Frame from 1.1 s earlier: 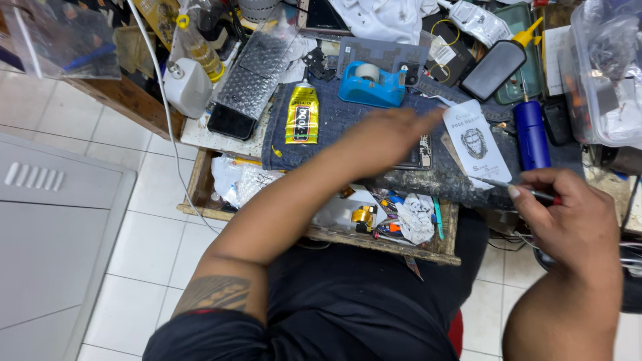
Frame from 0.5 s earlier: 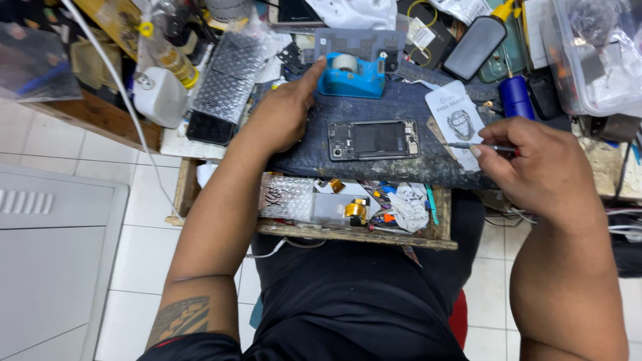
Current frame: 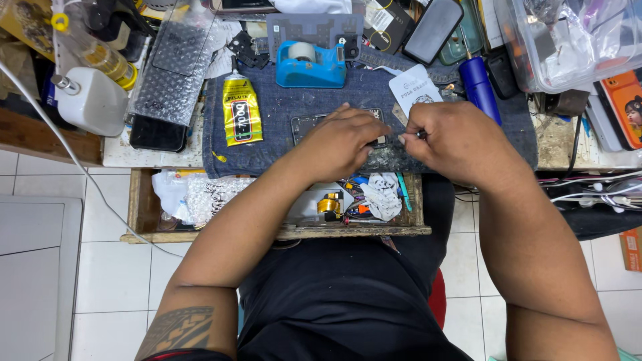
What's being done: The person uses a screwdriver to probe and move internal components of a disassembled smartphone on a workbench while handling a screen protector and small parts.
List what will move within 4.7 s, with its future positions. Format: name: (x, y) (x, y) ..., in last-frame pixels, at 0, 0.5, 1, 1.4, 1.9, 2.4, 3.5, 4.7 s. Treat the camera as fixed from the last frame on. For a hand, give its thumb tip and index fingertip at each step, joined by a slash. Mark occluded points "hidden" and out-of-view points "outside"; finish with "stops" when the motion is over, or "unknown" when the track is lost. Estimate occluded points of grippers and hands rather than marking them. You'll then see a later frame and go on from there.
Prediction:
thin screwdriver with red cap: (419, 134) (415, 134) hidden hidden hidden hidden (457, 136) (468, 171)
left hand: (368, 151)/(388, 131) (366, 152)/(387, 137) (377, 150)/(389, 137) (387, 144)/(400, 125) (389, 142)/(398, 127) (373, 125)/(383, 116) (379, 134)/(393, 132) (376, 130)/(413, 111)
right hand: (404, 142)/(415, 135) (401, 139)/(413, 132) (384, 140)/(391, 122) (392, 129)/(390, 102) (385, 135)/(393, 111) (393, 137)/(389, 117) (443, 139)/(453, 122) (460, 174)/(474, 159)

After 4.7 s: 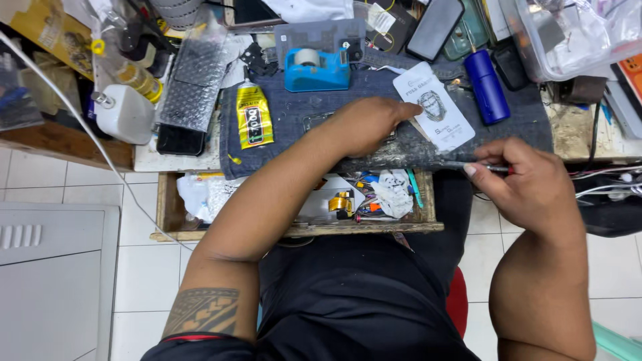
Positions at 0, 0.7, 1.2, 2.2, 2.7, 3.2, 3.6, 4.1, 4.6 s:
thin screwdriver with red cap: (476, 166) (471, 172) (478, 163) (480, 128) (481, 126) (480, 128) (482, 139) (449, 116) (438, 121)
left hand: (384, 129)/(421, 109) (410, 136)/(441, 119) (398, 125)/(431, 111) (401, 133)/(449, 105) (409, 135)/(451, 111) (409, 134)/(446, 108) (284, 108)/(305, 77) (270, 106)/(285, 79) (359, 141)/(366, 124)
right hand: (467, 169)/(482, 155) (465, 174)/(477, 160) (473, 161)/(485, 150) (485, 124)/(495, 126) (487, 122)/(498, 124) (488, 127)/(499, 127) (474, 138)/(488, 138) (433, 123)/(448, 104) (428, 128)/(469, 94)

